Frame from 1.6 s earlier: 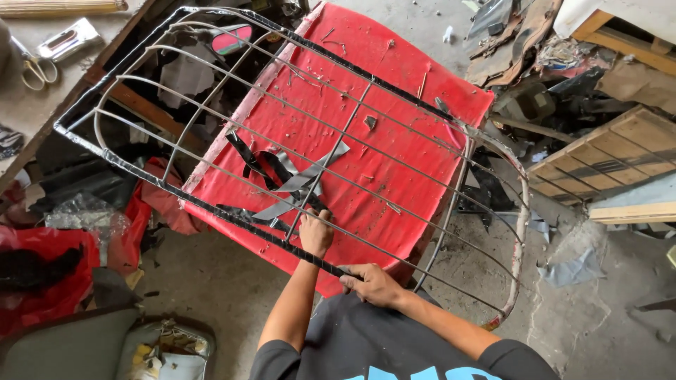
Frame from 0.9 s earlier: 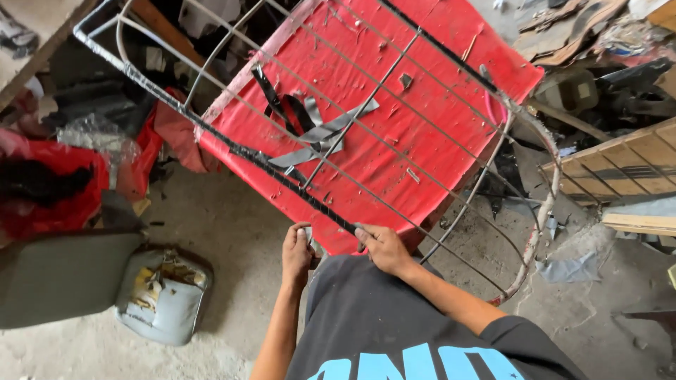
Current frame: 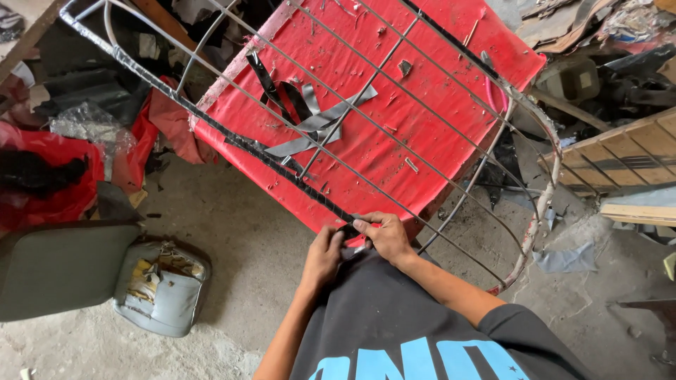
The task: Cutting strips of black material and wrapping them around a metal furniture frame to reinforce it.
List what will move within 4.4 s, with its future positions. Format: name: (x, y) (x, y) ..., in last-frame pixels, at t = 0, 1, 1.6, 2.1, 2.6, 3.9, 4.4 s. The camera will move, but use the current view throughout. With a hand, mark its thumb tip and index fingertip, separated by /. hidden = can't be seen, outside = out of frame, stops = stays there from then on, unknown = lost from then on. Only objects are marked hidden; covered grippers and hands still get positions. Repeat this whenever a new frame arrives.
short black vinyl strip: (349, 232) (360, 212) (343, 238) (355, 214) (362, 231) (368, 213) (367, 223)
left hand: (342, 234)/(339, 237) (355, 220)/(341, 207) (339, 254)/(330, 282) (361, 212)/(354, 218) (361, 225)/(360, 220) (362, 214)/(356, 209) (359, 213)/(358, 228)
right hand: (356, 223)/(356, 217) (357, 227)/(355, 238) (357, 227)/(350, 214) (359, 216)/(359, 237) (358, 240)/(357, 236) (358, 230)/(361, 246) (367, 240)/(367, 241)

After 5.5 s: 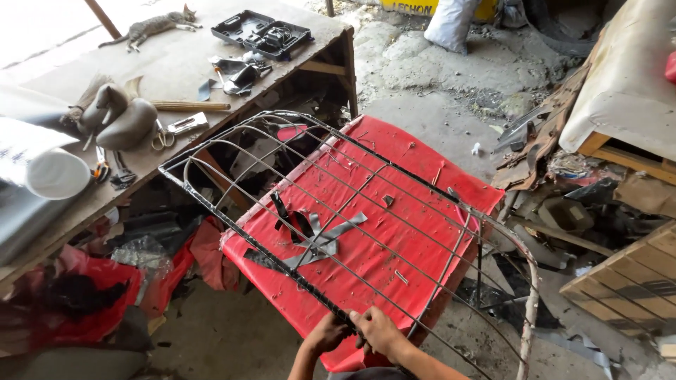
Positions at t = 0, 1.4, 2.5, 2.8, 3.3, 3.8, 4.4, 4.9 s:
short black vinyl strip: (344, 320) (359, 310) (346, 345) (349, 345) (352, 346) (354, 345) (357, 336) (357, 338)
left hand: (354, 321)/(354, 330) (357, 318)/(351, 304) (342, 329)/(354, 340) (343, 328)/(354, 348) (346, 327)/(356, 351) (348, 328)/(355, 351) (350, 333)/(359, 352) (355, 342)/(360, 360)
right hand: (353, 314)/(360, 326) (363, 325)/(365, 339) (507, 282)/(487, 288) (478, 287)/(468, 296) (463, 289)/(462, 306) (468, 306)/(462, 327) (381, 341)/(363, 332) (378, 342)/(364, 339)

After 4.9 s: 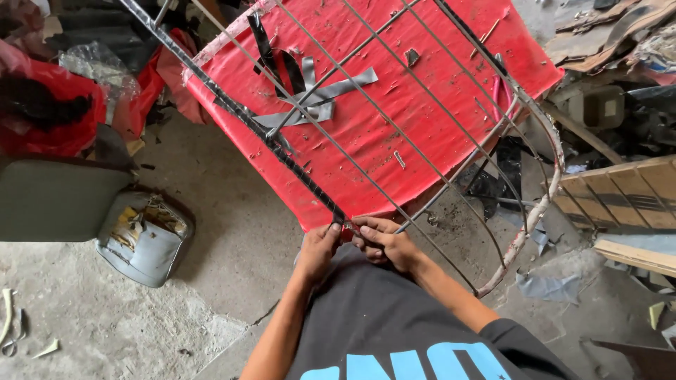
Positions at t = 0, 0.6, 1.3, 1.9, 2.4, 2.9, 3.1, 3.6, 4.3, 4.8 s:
metal wire furniture frame: (338, 69) (337, 59) (324, 71) (316, 73) (328, 56) (340, 45) (354, 22) (360, 46) (364, 60) (362, 61)
short black vinyl strip: (341, 221) (341, 208) (330, 217) (324, 206) hidden hidden hidden hidden hidden hidden
long black vinyl strip with grey back: (336, 90) (336, 90) (336, 90) (336, 90) (336, 90) (336, 90) (336, 90) (336, 90) (349, 79) (341, 132)
left hand: (338, 224)/(340, 242) (337, 215)/(339, 206) (329, 195)/(334, 210) (325, 188)/(330, 211) (292, 175)/(301, 166) (185, 36)/(194, 49) (191, 7)/(193, 28) outside (343, 98)/(337, 68) (352, 143)/(365, 130)
right hand: (362, 228)/(348, 220) (359, 227)/(345, 219) (345, 224)/(337, 215) (324, 216)/(334, 202) (334, 211)/(329, 214) (337, 204)/(338, 212) (354, 199)/(353, 209) (361, 221)/(353, 230) (355, 219)/(350, 227) (350, 218)/(350, 229)

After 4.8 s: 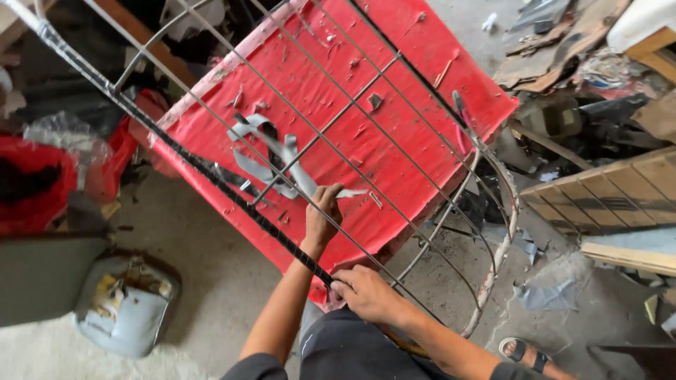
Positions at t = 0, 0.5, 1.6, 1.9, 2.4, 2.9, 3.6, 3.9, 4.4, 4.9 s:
metal wire furniture frame: (327, 127) (317, 142) (318, 140) (319, 139) (312, 142) (310, 143) (308, 141) (301, 148) (309, 145) (304, 155)
long black vinyl strip with grey back: (317, 190) (316, 245) (326, 254) (338, 259) (332, 266) (299, 329) (330, 280) (322, 291) (314, 283) (350, 277)
left hand: (329, 199)/(340, 186) (283, 281)/(285, 275) (314, 265)/(307, 269) (328, 252)/(324, 249) (323, 262)/(308, 262) (275, 353)/(288, 362) (330, 288)/(323, 306) (314, 311)/(321, 320) (347, 254)/(339, 258) (307, 262)/(336, 277)
right hand: (336, 283)/(337, 294) (334, 276)/(336, 288) (334, 285)/(331, 283) (332, 286)/(332, 278) (332, 284)/(329, 281) (334, 284)/(327, 272) (336, 280)/(328, 270) (339, 279)/(334, 272) (337, 269)/(342, 278) (330, 289)/(329, 286)

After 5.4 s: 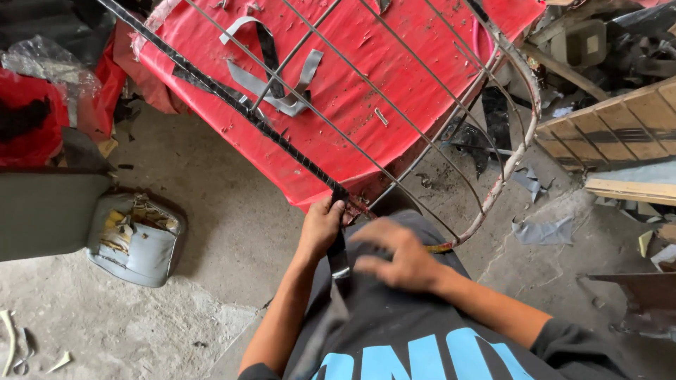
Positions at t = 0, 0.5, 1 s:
long black vinyl strip with grey back: (339, 269) (322, 272) (316, 267)
left hand: (341, 200)/(348, 210) (336, 212)/(341, 230) (328, 216)/(332, 237)
right hand: (357, 261)/(351, 243) (350, 194)/(344, 197) (351, 196)/(350, 205)

